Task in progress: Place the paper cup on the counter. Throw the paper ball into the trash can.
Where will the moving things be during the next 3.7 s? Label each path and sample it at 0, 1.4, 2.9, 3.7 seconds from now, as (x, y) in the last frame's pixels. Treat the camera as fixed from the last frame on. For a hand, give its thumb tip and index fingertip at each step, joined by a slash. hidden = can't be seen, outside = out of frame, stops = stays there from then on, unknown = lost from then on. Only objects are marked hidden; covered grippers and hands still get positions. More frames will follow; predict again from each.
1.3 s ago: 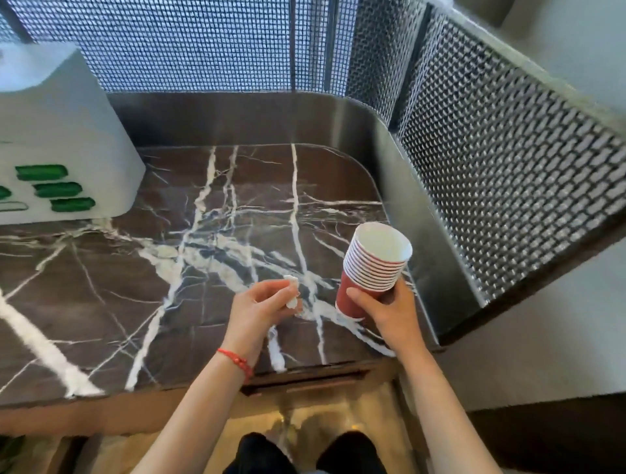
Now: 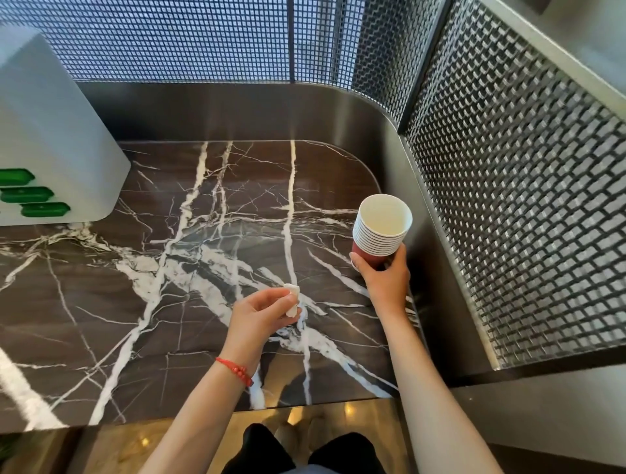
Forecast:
stack of red paper cups: (379, 231) (381, 257) hidden hidden
small white paper ball: (291, 300) outside (286, 391) hidden
brown wooden trash flap: (291, 414) (291, 414) (294, 375) (293, 383)
left hand: (294, 296)/(296, 292) outside (286, 388)/(286, 390) (287, 409)/(289, 405)
right hand: (349, 256)/(381, 237) outside/(339, 451) (311, 403)/(321, 374) (311, 417)/(322, 386)

